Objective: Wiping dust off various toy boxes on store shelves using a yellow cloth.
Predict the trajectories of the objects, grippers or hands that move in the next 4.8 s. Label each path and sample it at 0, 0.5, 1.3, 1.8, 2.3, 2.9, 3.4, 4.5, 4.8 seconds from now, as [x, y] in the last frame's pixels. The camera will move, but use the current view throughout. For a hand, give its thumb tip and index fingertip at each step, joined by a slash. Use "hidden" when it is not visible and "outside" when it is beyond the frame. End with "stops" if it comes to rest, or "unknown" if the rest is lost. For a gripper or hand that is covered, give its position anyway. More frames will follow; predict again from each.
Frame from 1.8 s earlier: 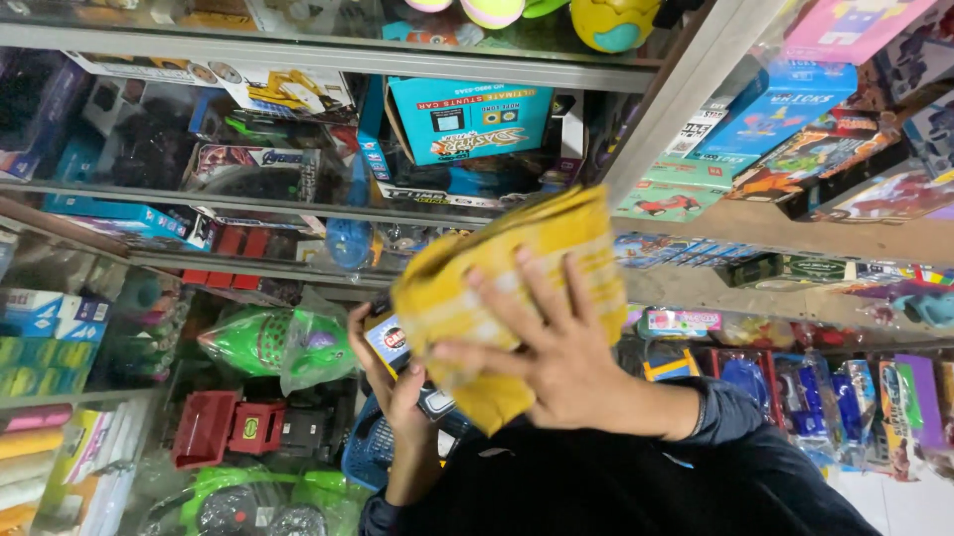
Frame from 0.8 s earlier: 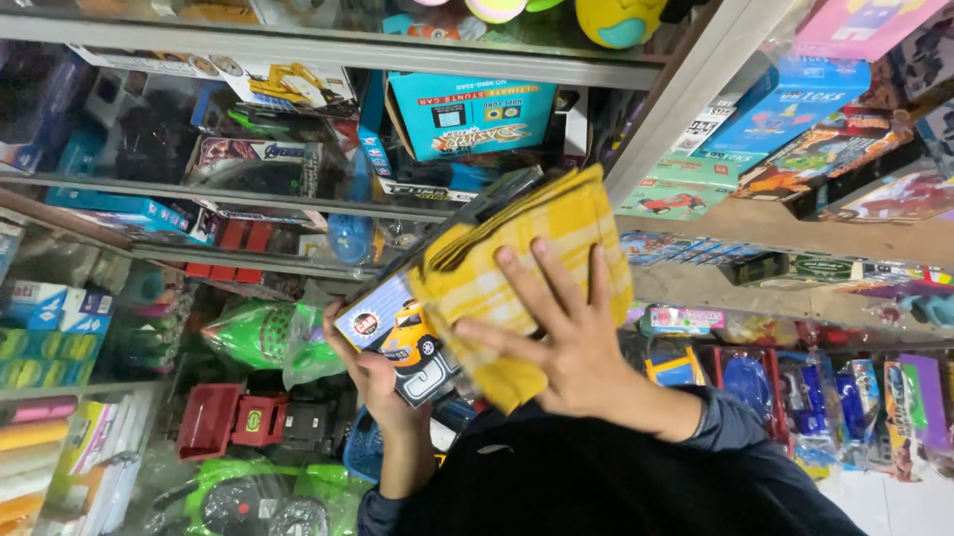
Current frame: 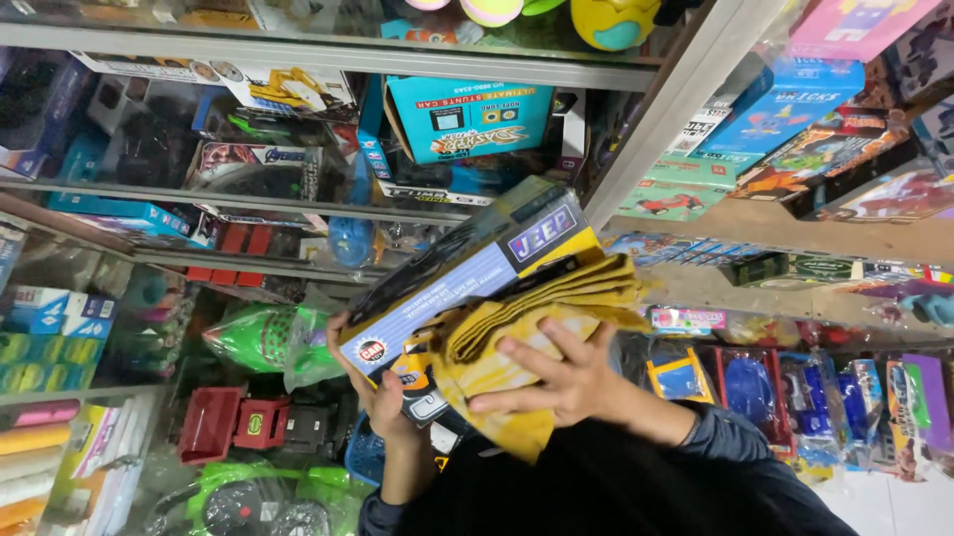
yellow plaid cloth: [529, 342] [565, 268] [490, 320] [472, 301] [493, 347] [561, 274] [518, 315] [510, 331] [526, 319]
Jeep toy car box: [465, 298] [457, 328] [463, 306] [517, 306] [480, 288] [445, 296] [454, 291] [445, 289] [441, 290]
left hand: [387, 370]/[336, 314] [398, 382]/[349, 314] [393, 371]/[348, 317] [437, 381]/[390, 306] [386, 351]/[351, 295] [376, 356]/[333, 305] [407, 359]/[342, 303] [368, 355]/[323, 300] [385, 356]/[317, 314]
right hand: [529, 409]/[488, 363] [539, 343]/[492, 296] [510, 368]/[434, 360] [473, 371]/[407, 343] [486, 390]/[424, 374] [522, 394]/[481, 326] [499, 370]/[445, 348] [494, 375]/[432, 363] [473, 384]/[446, 363]

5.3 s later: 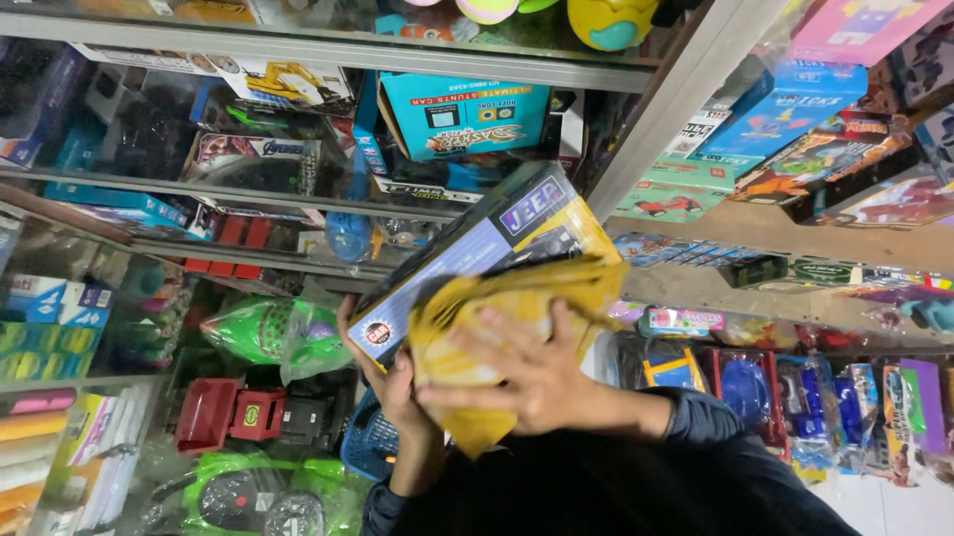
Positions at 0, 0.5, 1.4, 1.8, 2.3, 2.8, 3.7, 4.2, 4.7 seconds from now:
yellow plaid cloth: [507, 339] [564, 248] [595, 244] [590, 284] [597, 280] [594, 254] [555, 323] [525, 301] [528, 280]
Jeep toy car box: [480, 275] [449, 314] [462, 317] [446, 313] [464, 349] [495, 361] [475, 349] [467, 370] [476, 360]
left hand: [402, 348]/[341, 305] [403, 368]/[332, 308] [407, 380]/[342, 306] [393, 382]/[330, 309] [393, 403]/[343, 327] [405, 406]/[360, 323] [409, 305]/[378, 266] [389, 304]/[413, 283] [417, 297]/[445, 287]
right hand: [470, 409]/[429, 382] [522, 320]/[477, 270] [586, 279]/[564, 229] [617, 286]/[572, 238] [611, 279]/[565, 230] [619, 262]/[577, 221] [570, 338]/[529, 283] [520, 328]/[501, 271] [518, 295]/[509, 242]

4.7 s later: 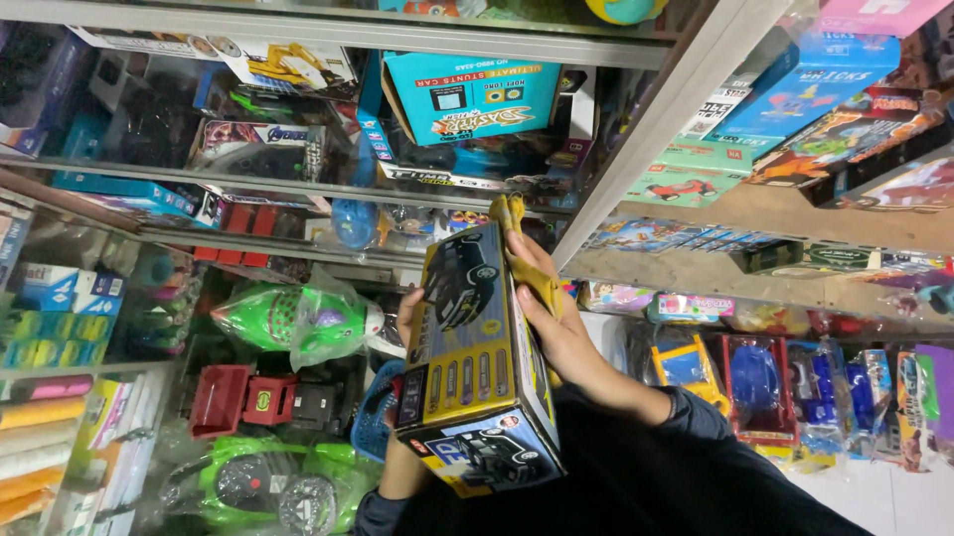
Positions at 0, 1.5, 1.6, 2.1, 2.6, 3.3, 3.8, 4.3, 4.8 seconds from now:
yellow plaid cloth: [529, 275] [584, 249] [536, 303] [529, 269] [555, 250] [522, 293] [539, 252] [584, 274] [525, 316]
Jeep toy car box: [477, 354] [459, 291] [472, 272] [441, 313] [452, 298] [454, 266] [457, 312] [459, 285] [481, 268]
left hand: [418, 291]/[446, 280] [418, 364]/[355, 290] [431, 362]/[361, 288] [437, 360]/[396, 299] [428, 349]/[360, 273] [424, 353]/[333, 283] [460, 374]/[377, 285] [437, 366]/[346, 282] [445, 363]/[347, 283]
right hand: [519, 290]/[509, 236] [546, 311]/[504, 263] [521, 376]/[452, 349] [485, 358]/[428, 299] [496, 330]/[458, 259] [506, 374]/[437, 338] [490, 321]/[431, 274] [532, 348]/[503, 300] [508, 394]/[451, 376]

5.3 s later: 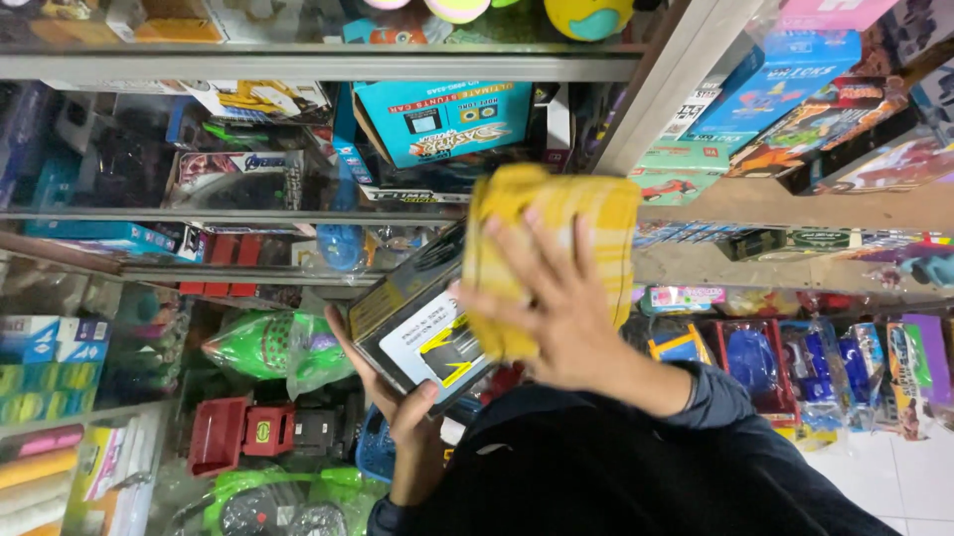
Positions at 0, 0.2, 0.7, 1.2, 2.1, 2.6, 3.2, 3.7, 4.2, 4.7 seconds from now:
yellow plaid cloth: [552, 256] [575, 267] [501, 352] [601, 306] [568, 310] [549, 342] [533, 294] [532, 240] [557, 274] [549, 270]
Jeep toy car box: [444, 316] [444, 299] [479, 267] [505, 271] [492, 261] [491, 262] [450, 283] [449, 306] [444, 316] [471, 319]
left hand: [437, 382]/[331, 311] [416, 382]/[337, 310] [416, 370]/[397, 331] [455, 371]/[382, 300] [464, 383]/[443, 324] [469, 387]/[447, 331] [441, 400]/[336, 335] [462, 399]/[354, 343] [449, 427]/[325, 360] [358, 382]/[422, 312]
right hand: [487, 345]/[455, 284] [520, 359]/[493, 291] [467, 383]/[429, 410] [519, 359]/[506, 325] [529, 364]/[516, 324] [519, 347]/[506, 313] [502, 348]/[458, 335] [468, 343]/[412, 309] [557, 272]/[552, 211] [548, 251]/[545, 201]

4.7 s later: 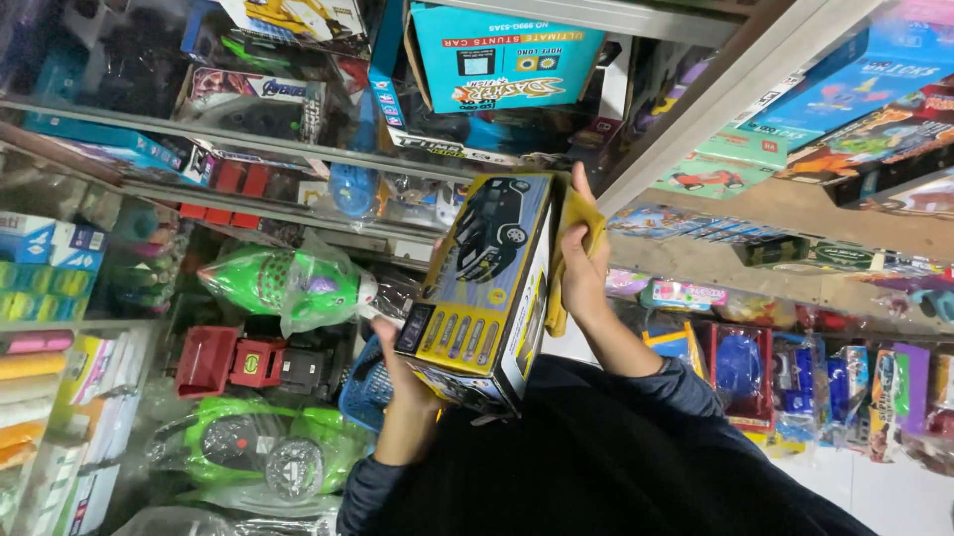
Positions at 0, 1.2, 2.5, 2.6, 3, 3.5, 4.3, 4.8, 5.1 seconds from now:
yellow plaid cloth: [574, 246] [576, 221] [495, 299] [515, 261] [538, 258] [512, 268] [551, 200] [569, 245] [527, 265]
Jeep toy car box: [484, 286] [482, 318] [460, 278] [454, 326] [457, 322] [438, 254] [477, 293] [441, 280] [457, 296]
left hand: [360, 334]/[432, 272] [433, 278]/[475, 271] [407, 277]/[445, 257] [411, 282]/[443, 270] [417, 277]/[451, 269] [389, 285]/[432, 261] [385, 324]/[359, 230] [376, 335]/[326, 269] [441, 331]/[395, 257]
right hand: [578, 226]/[580, 172] [550, 332]/[510, 298] [498, 379]/[444, 359] [504, 361]/[443, 339] [506, 384]/[457, 358] [525, 328]/[490, 286] [609, 225]/[570, 173] [599, 286]/[572, 215] [481, 351]/[436, 333]

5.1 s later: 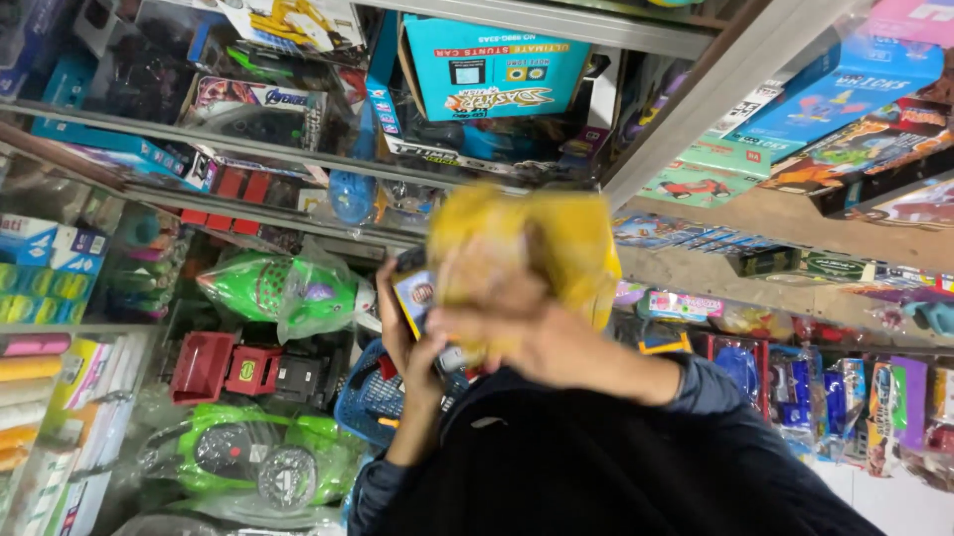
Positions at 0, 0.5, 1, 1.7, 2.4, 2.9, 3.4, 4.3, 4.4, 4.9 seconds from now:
yellow plaid cloth: [525, 268] [488, 289] [498, 265] [454, 156] [453, 167] [456, 147] [509, 66] [429, 89] [431, 107] [472, 212]
Jeep toy car box: [455, 298] [444, 267] [376, 281] [348, 103] [339, 25] [357, 21] hidden hidden hidden hidden
left hand: [438, 332]/[395, 258] [394, 335]/[335, 275] [327, 357]/[254, 289] [306, 124]/[247, 66] [340, 69]/[253, 11] [366, 54]/outside outside [387, 177]/[389, 170] [397, 183]/[395, 177] [393, 199]/[391, 190]
right hand: [477, 352]/[433, 332] [457, 365]/[413, 358] [498, 255]/[491, 200] [434, 140]/[448, 84] [418, 137]/[434, 57] [424, 114]/[449, 52] outside [434, 126]/[419, 105] [438, 137]/[429, 120] [441, 185]/[442, 159]

